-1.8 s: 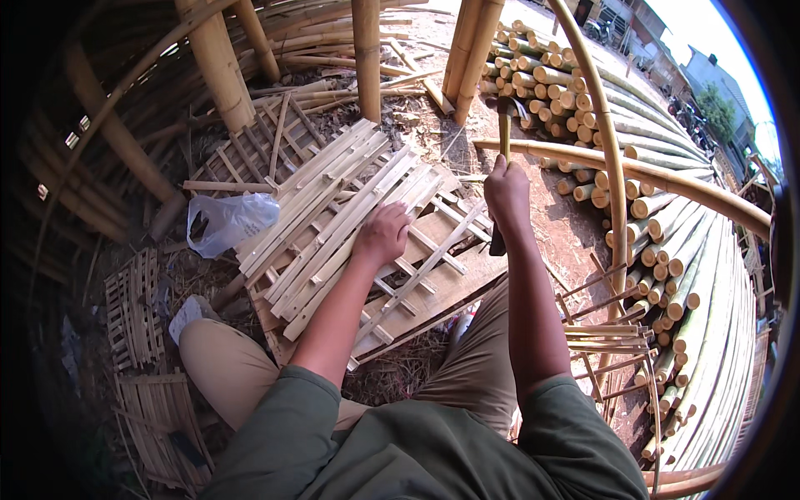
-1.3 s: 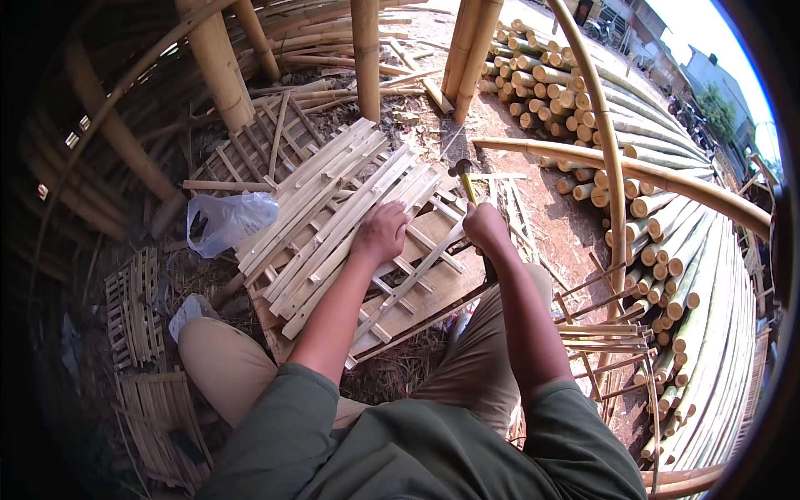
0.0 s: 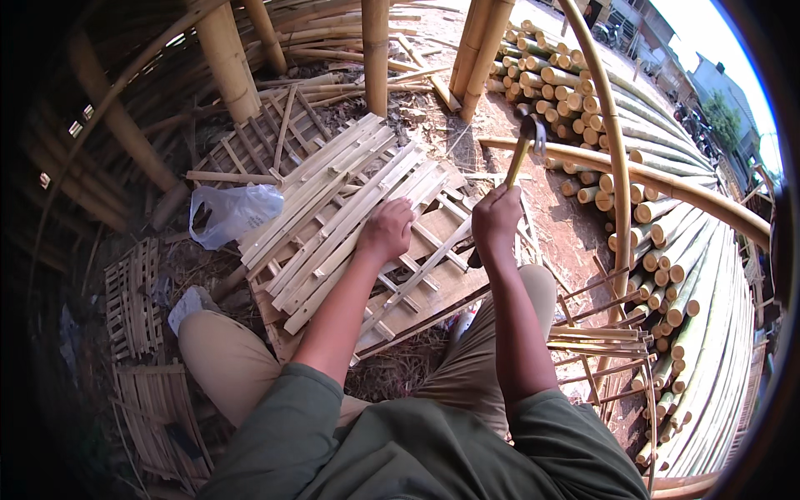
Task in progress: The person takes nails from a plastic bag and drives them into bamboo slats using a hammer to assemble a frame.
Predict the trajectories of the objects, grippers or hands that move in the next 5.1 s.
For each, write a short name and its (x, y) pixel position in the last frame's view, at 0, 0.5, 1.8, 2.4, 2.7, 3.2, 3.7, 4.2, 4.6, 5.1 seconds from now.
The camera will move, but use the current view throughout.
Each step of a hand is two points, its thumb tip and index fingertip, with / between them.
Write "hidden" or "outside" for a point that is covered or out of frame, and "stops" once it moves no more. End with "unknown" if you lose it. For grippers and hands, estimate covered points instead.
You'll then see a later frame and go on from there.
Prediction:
claw hammer with yellow and black handle: (509, 185) (467, 217) (467, 226) (481, 194) (473, 223) (470, 215) (471, 223) (469, 193) (468, 198) (473, 212)
left hand: (407, 222)/(411, 216) (407, 223)/(412, 217) (410, 217)/(416, 211) (402, 221)/(409, 216) (409, 218)/(413, 214) (404, 212)/(399, 182) (391, 202)/(386, 171) (394, 207)/(391, 179) stops
right hand: (499, 184)/(497, 195) (459, 218)/(467, 232) (463, 227)/(467, 234) (474, 190)/(477, 205) (464, 223)/(472, 236) (462, 216)/(465, 230) (463, 222)/(467, 242) (463, 195)/(467, 208) (462, 202)/(467, 215) (468, 213)/(472, 226)

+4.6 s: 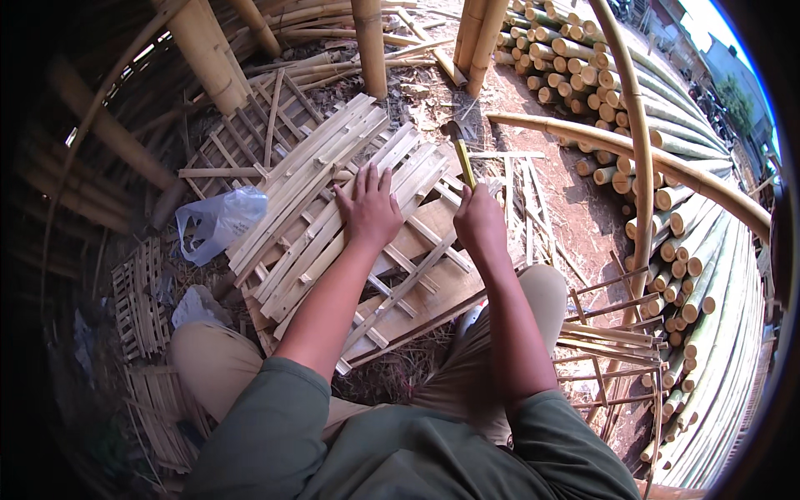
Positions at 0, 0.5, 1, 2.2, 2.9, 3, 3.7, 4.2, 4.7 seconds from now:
claw hammer with yellow and black handle: (471, 186) (477, 201) (482, 196) (476, 203) (484, 191) (485, 193) (475, 208) (477, 190) (408, 225)
left hand: (390, 197)/(384, 168) (393, 195)/(391, 167) (399, 195)/(397, 167) (396, 194)/(392, 166) (390, 196)/(386, 169) (391, 194)/(387, 166) (383, 194)/(381, 167) (361, 209)/(359, 167) (213, 237)/(190, 219)
right hand: (464, 192)/(470, 205) (471, 203)/(477, 216) (476, 195)/(481, 208) (470, 202)/(476, 218) (478, 188)/(481, 208) (480, 188)/(485, 206) (462, 214)/(470, 235) (468, 191)/(474, 203) (409, 229)/(422, 221)

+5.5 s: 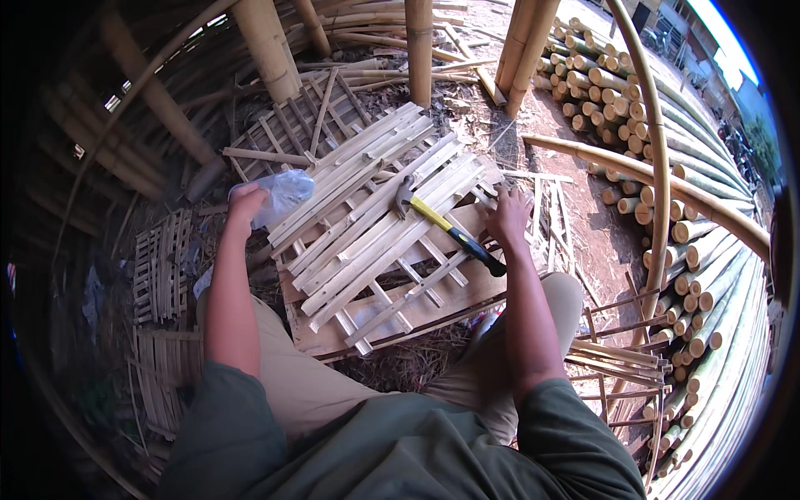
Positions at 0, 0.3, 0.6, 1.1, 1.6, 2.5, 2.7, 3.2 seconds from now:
translucent white plastic bag: (275, 196) (281, 190) (289, 200) (295, 204) (414, 243) (479, 176) stops
left hand: (268, 195)/(268, 190) (282, 190)/(275, 178) (340, 238)/(322, 196) (340, 206)/(341, 186) (407, 261)/(413, 224) (285, 227)/(275, 247) (287, 221)/(288, 235) (275, 201)/(277, 192)
right hand: (483, 206)/(499, 189) (491, 211)/(497, 191) (493, 209)/(503, 189) (490, 184)/(504, 176) (415, 243)/(408, 201) (498, 190)/(500, 188) stops

